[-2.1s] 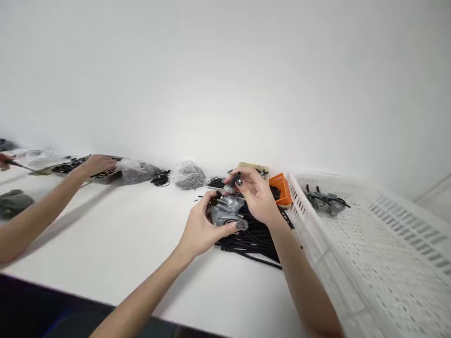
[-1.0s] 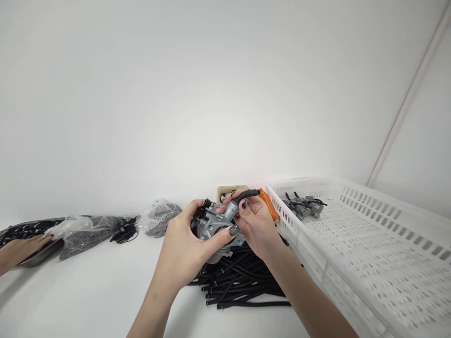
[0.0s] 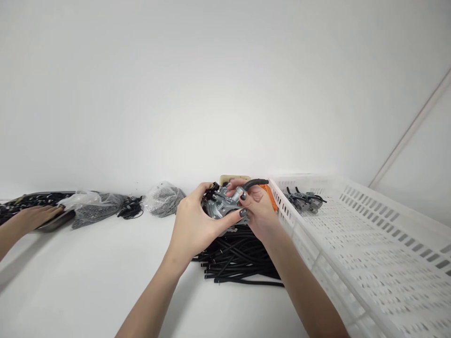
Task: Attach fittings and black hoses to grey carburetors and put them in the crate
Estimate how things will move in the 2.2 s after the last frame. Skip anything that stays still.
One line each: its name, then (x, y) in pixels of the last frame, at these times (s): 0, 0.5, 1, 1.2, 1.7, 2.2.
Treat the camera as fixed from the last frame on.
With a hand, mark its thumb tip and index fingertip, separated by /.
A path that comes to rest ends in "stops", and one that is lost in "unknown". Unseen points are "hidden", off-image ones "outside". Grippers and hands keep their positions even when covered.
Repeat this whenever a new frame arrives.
left hand: (241, 208)/(220, 190) (240, 208)/(226, 192) (242, 210)/(230, 191) stops
right hand: (239, 191)/(233, 181) (241, 196)/(234, 181) (245, 197)/(241, 192) (244, 194)/(236, 182) (240, 196)/(242, 189) (251, 191)/(237, 186)

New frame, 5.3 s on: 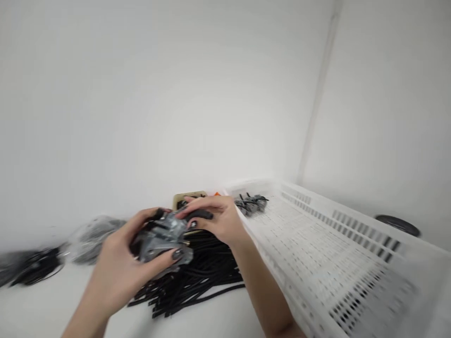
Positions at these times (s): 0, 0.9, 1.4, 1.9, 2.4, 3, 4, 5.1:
grey metal carburetor: (162, 241) (164, 239) (174, 236) (175, 232) (182, 231) (169, 222) (88, 223) (132, 217)
cap fitting with black rubber elbow: (196, 215) (196, 212) (196, 209) (194, 204) (190, 198) (161, 189) (42, 209) (110, 186)
left hand: (172, 241)/(162, 217) (173, 241)/(158, 217) (187, 238)/(178, 219) (188, 231)/(176, 217) (183, 219)/(185, 210) (153, 202)/(175, 204) (45, 216)/(86, 209) (122, 205)/(119, 200)
right hand: (181, 223)/(179, 218) (190, 218)/(184, 211) (189, 215)/(188, 212) (187, 211)/(191, 211) (184, 211)/(183, 204) (195, 196)/(194, 192) (194, 225)/(190, 220) (188, 198)/(188, 205)

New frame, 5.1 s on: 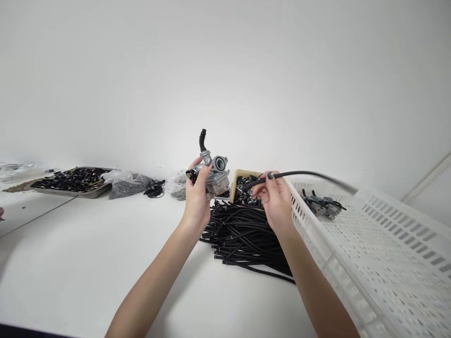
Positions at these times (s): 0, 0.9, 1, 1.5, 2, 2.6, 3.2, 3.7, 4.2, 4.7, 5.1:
grey metal carburetor: (213, 175) (216, 177) (217, 177) (218, 177) (222, 178) (210, 173) (211, 174) (215, 177) (216, 178) (215, 178) (210, 178)
cap fitting with black rubber elbow: (202, 143) (206, 143) (207, 142) (211, 145) (214, 147) (197, 137) (196, 138) (202, 140) (203, 140) (206, 141) (207, 144)
black rubber hose: (300, 173) (299, 194) (291, 192) (273, 248) (273, 248) (290, 210) (287, 168) (276, 195) (282, 197) (279, 205) (278, 204)
left hand: (210, 161)/(204, 157) (214, 163)/(208, 159) (216, 163)/(208, 159) (217, 165)/(212, 162) (218, 163)/(218, 166) (202, 155)/(209, 158) (206, 160)/(200, 157) (212, 163)/(204, 159) (212, 162)/(205, 159) (214, 164)/(204, 159) (218, 169)/(199, 161)
right hand: (267, 173)/(261, 179) (252, 181)/(246, 183) (248, 183)/(244, 184) (239, 198)/(243, 206) (283, 208)/(277, 207) (283, 209)/(283, 208) (271, 170)/(273, 172) (236, 190)/(236, 193) (242, 187)/(247, 197) (235, 192)/(242, 202) (235, 190)/(241, 199)

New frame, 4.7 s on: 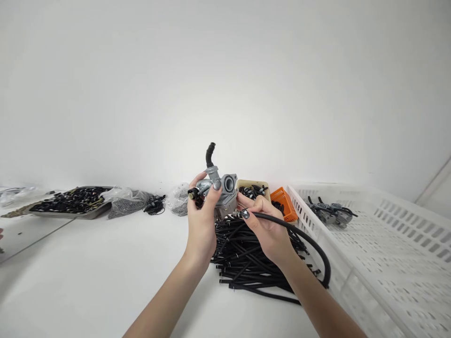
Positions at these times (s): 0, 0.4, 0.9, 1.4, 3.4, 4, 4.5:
grey metal carburetor: (221, 195) (215, 195) (218, 197) (215, 197) (247, 223) (248, 216) (230, 195)
cap fitting with black rubber elbow: (209, 157) (211, 160) (216, 162) (210, 163) (258, 179) (256, 173) (238, 164)
black rubber hose: (303, 235) (298, 230) (296, 232) (293, 238) (252, 187) (239, 198) (252, 204)
left hand: (220, 181)/(208, 175) (224, 186)/(203, 178) (231, 189)/(203, 180) (230, 188)/(203, 181) unknown
right hand: (244, 210)/(252, 220) (243, 207)/(250, 216) (243, 206)/(251, 219) (242, 207)/(250, 220) (265, 232)/(246, 188) (267, 212)/(247, 188) (274, 191)/(260, 197)

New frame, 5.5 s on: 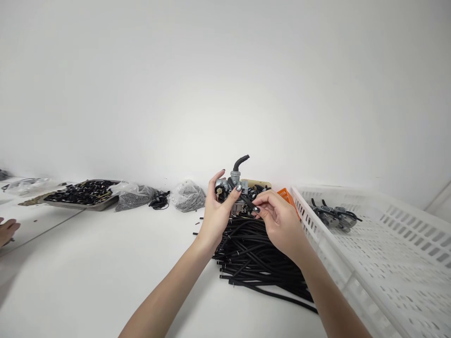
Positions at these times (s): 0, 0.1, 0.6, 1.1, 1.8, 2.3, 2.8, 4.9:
grey metal carburetor: (233, 194) (232, 194) (228, 194) (242, 201) (263, 231) (258, 218) (256, 190) (341, 218)
cap fitting with black rubber elbow: (239, 163) (239, 163) (236, 162) (248, 167) (277, 198) (264, 180) (253, 154) hidden
black rubber hose: (247, 202) (247, 202) (243, 201) (251, 203) (255, 246) (260, 231) (248, 185) hidden
left hand: (241, 185)/(225, 171) (240, 184)/(224, 170) (238, 183)/(224, 171) (247, 187)/(238, 176) (250, 196)/(265, 205) (243, 187)/(253, 193) (219, 184)/(226, 166) (257, 203)/(259, 195)
right hand: (258, 207)/(254, 208) (255, 206)/(253, 208) (248, 205)/(251, 200) (252, 202)/(251, 185) (274, 200)/(267, 199) (272, 206)/(265, 176) (248, 206)/(265, 168) (342, 216)/(342, 212)

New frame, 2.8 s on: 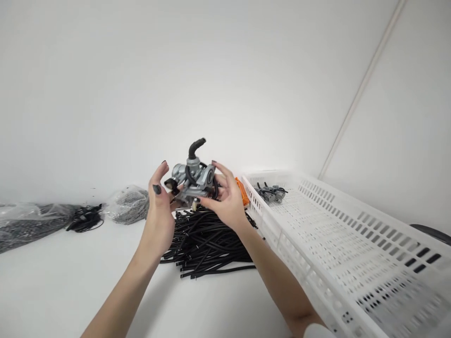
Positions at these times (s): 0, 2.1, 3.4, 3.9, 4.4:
grey metal carburetor: (193, 181) (275, 194) (285, 192) stops
cap fitting with black rubber elbow: (194, 148) hidden (279, 183) stops
left hand: (155, 182)/(168, 163) (202, 194)/(206, 187) (208, 194)/(208, 189) (209, 197)/(209, 190) (205, 194)/(205, 188)
right hand: (194, 199)/(210, 161) (277, 193)/(277, 190) (288, 189)/(291, 187) unknown

